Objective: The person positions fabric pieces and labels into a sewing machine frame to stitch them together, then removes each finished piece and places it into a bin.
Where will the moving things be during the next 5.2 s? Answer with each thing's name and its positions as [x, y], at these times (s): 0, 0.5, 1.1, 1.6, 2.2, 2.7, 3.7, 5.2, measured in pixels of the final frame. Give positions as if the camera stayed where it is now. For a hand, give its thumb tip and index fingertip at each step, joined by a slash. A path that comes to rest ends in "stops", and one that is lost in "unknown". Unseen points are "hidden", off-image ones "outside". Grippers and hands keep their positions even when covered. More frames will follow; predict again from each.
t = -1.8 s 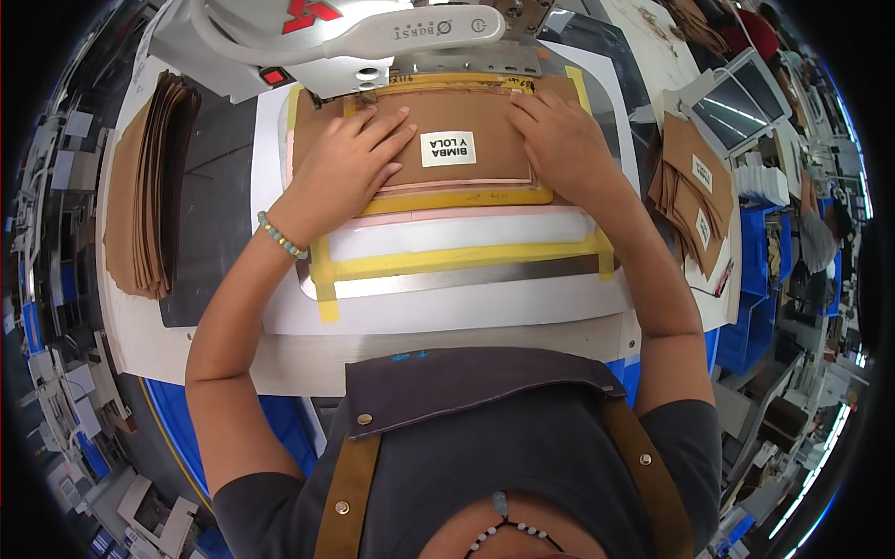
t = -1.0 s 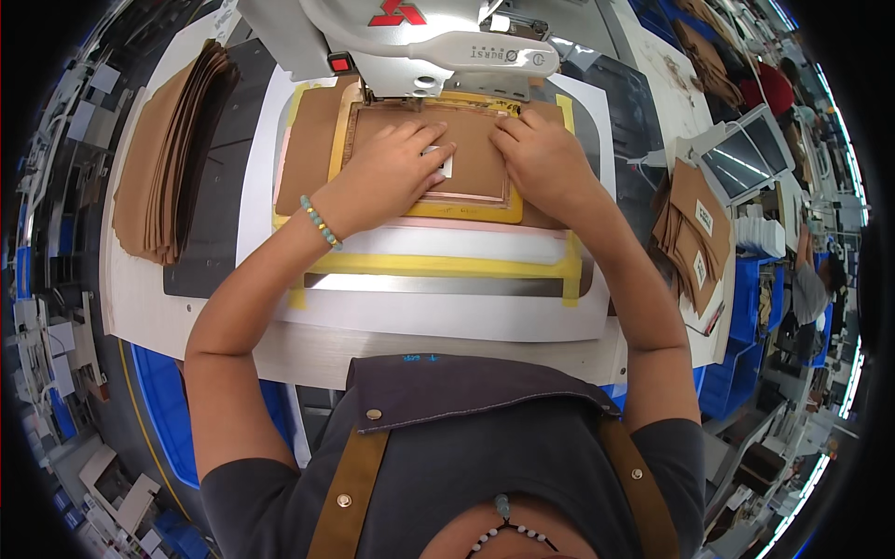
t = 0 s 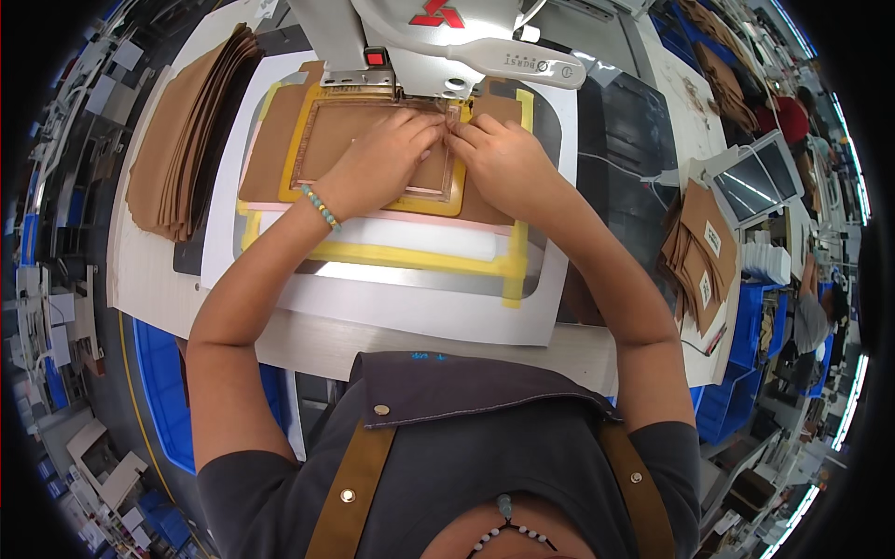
brown fabric panel with labeled pocket: [378, 151] [374, 150] [370, 145] [375, 136] [386, 103] [400, 100] [414, 102] [263, 164]
left hand: [422, 152]/[443, 127] [358, 186]/[385, 165] [394, 213]/[420, 188] [398, 195]/[423, 172] [404, 155]/[424, 138] [382, 109]/[397, 98] [318, 87]/[321, 79] [154, 144]/[147, 141]
right hand: [474, 162]/[454, 140] [480, 179]/[455, 158] [462, 168]/[438, 146] [528, 171]/[513, 148] [540, 160]/[527, 137] [539, 159]/[527, 137] [464, 164]/[464, 156] [513, 164]/[514, 159]

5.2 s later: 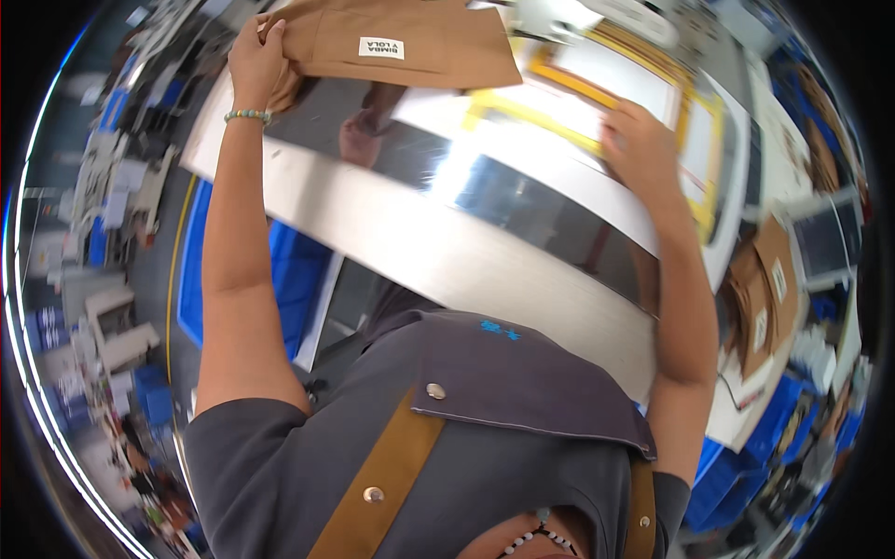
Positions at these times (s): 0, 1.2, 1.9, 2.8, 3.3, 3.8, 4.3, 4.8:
brown fabric panel with labeled pocket: [385, 48] [252, 193] stops
left hand: [283, 23]/[276, 21] [305, 160]/[305, 131] [534, 115]/[537, 83] unknown
right hand: [608, 127]/[609, 124] [606, 126]/[605, 123] [623, 95]/[612, 95] [655, 102]/[652, 102] [665, 127]/[662, 129] [671, 92]/[669, 98] [584, 72]/[576, 79] [664, 116]/[661, 113]

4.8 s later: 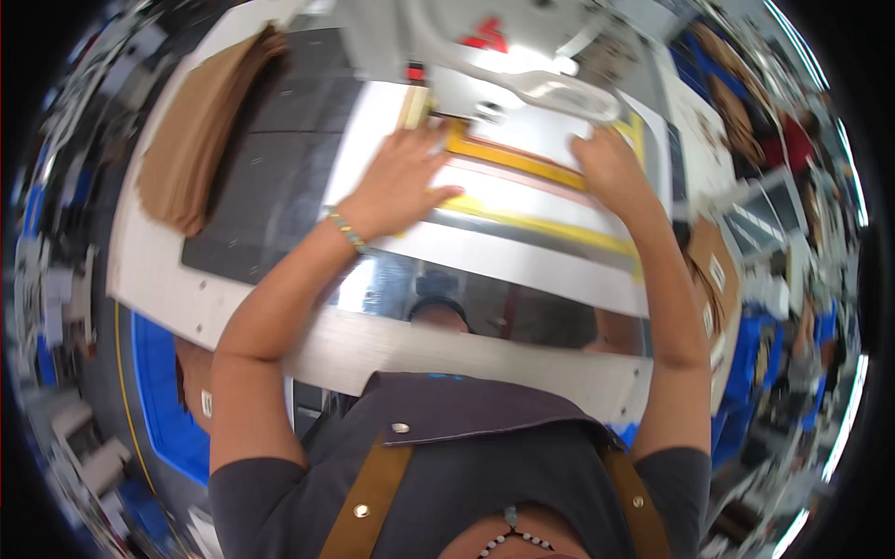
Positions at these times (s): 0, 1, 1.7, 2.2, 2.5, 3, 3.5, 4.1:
large brown fabric panel: hidden [176, 132] [198, 127] [298, 137] [312, 133] [358, 129] [512, 132] [541, 133]
left hand: [455, 190]/[448, 148] [216, 96]/[216, 97] [243, 99]/[240, 97] [308, 190]/[313, 179] [257, 221]/[261, 204] [236, 195]/[243, 176] [377, 149]/[400, 130] [391, 173]/[411, 137]
right hand: [587, 158]/[583, 155] [616, 169]/[608, 164] [616, 171]/[607, 166] [439, 194]/[426, 182] [408, 172]/[403, 167] [465, 184]/[464, 181] [617, 220]/[616, 214] [610, 241]/[620, 209]

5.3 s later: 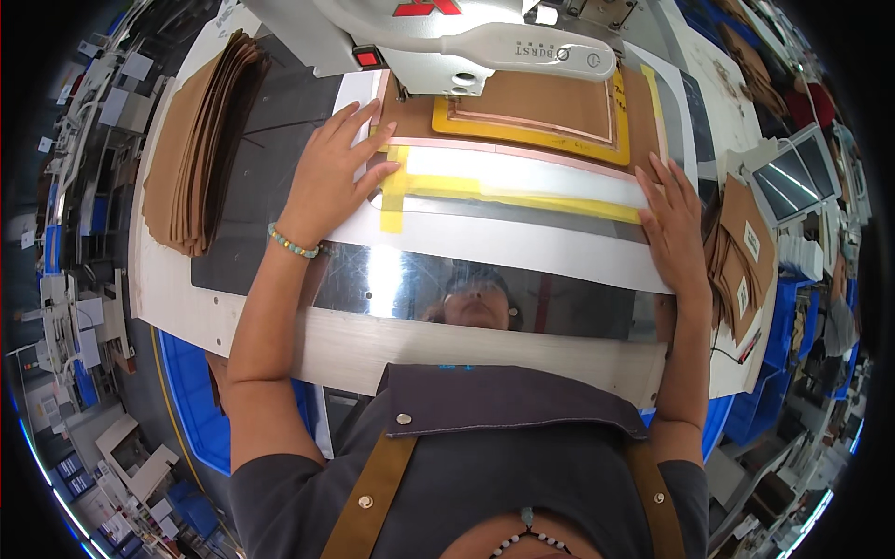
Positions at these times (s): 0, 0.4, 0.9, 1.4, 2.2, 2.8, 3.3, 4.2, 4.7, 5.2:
large brown fabric panel: [524, 106] [528, 98] [546, 100] [546, 100] [546, 100] [546, 100] [546, 100] [546, 100] [546, 100] [534, 120]
brown fabric pocket with white label: [747, 229] [747, 229] [747, 229] [740, 206] [513, 92] [504, 93] [527, 95] [528, 90] [531, 89] [521, 114]
left hand: [389, 165]/[393, 127] [384, 166]/[392, 129] [368, 156]/[385, 122] [363, 162]/[379, 127] [400, 121]/[408, 97] [414, 91]/[425, 76] [424, 90]/[436, 71] [408, 92]/[421, 62] [414, 91]/[428, 62] [404, 95]/[417, 73]
right hand: [642, 208]/[642, 172] [640, 207]/[644, 171] [768, 213]/[773, 197] [753, 213]/[756, 216] [525, 93]/[516, 92] [524, 94]/[511, 90] [503, 114]/[475, 105] [498, 116]/[463, 109] [492, 115]/[461, 111] [491, 102]/[465, 94]

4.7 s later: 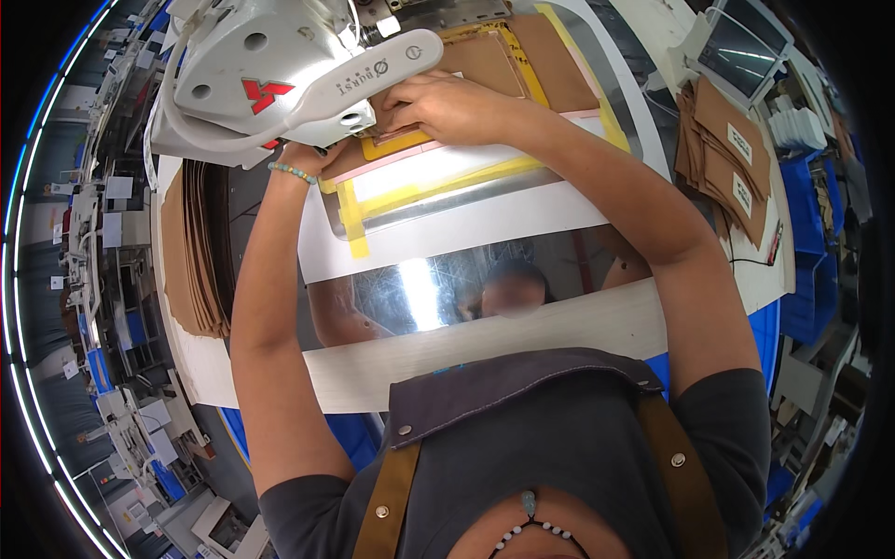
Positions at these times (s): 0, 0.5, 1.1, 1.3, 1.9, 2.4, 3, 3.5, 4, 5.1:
large brown fabric panel: [447, 87] [452, 111] [453, 147] [456, 155] [459, 160] [450, 164] [419, 169] [381, 184] [347, 199] [324, 204]
brown fabric pocket with white label: [447, 81] [452, 107] [457, 143] [463, 151] [462, 152] [458, 155] [429, 160] [391, 174] [358, 186] [337, 193]
left hand: [350, 129]/[350, 100] [345, 136]/[347, 112] [317, 189]/[325, 175] [363, 201]/[374, 184] [413, 193]/[430, 156] [420, 184]/[433, 146] [408, 186]/[412, 153] [428, 188]/[431, 155] [393, 181]/[401, 151] [371, 250]/[388, 211]
right hand: [417, 123]/[390, 132] [412, 112]/[389, 115] [424, 139]/[390, 146] [430, 145]/[396, 150] [551, 135]/[520, 115] [541, 128]/[519, 117] [515, 127]/[479, 117] [473, 139]/[442, 133] [437, 150]/[403, 141] [436, 224]/[402, 215]

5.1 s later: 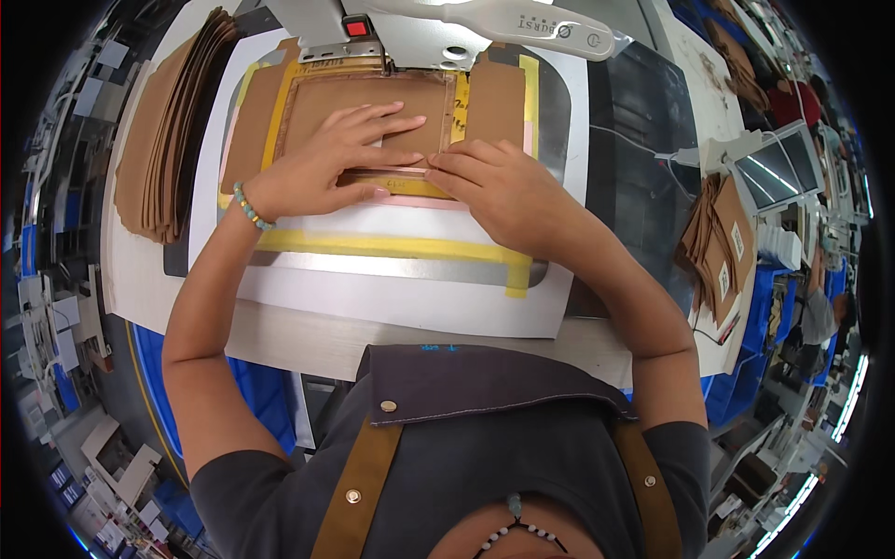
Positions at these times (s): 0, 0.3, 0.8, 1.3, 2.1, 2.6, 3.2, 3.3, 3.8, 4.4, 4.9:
large brown fabric panel: [371, 126] [372, 118] [374, 101] [376, 77] [374, 77] [407, 71] [505, 79] [506, 78] [298, 73] [197, 372] [213, 372]
brown fabric pocket with white label: [368, 123] [370, 115] [372, 97] [372, 71] [367, 67] [406, 62] [518, 71] [519, 70] [298, 62] [205, 373] [209, 374]
left hand: [383, 197]/[417, 164] [385, 189]/[417, 160] [398, 155]/[429, 132] [405, 118]/[429, 95] [253, 83]/[257, 61] [285, 85]/[283, 59] [391, 61]/[380, 56] [397, 59]/[388, 52] [191, 76]/[184, 92] [200, 426]/[195, 426] [206, 416]/[198, 411]
right hand: [465, 198]/[435, 175] [467, 193]/[436, 169] [528, 157]/[504, 130] [536, 145]/[511, 116] [630, 154]/[618, 126] [439, 149]/[426, 135] [518, 157]/[523, 152] [520, 156]/[525, 152] [537, 154]/[541, 147] [535, 156]/[530, 153] [532, 162]/[530, 159]

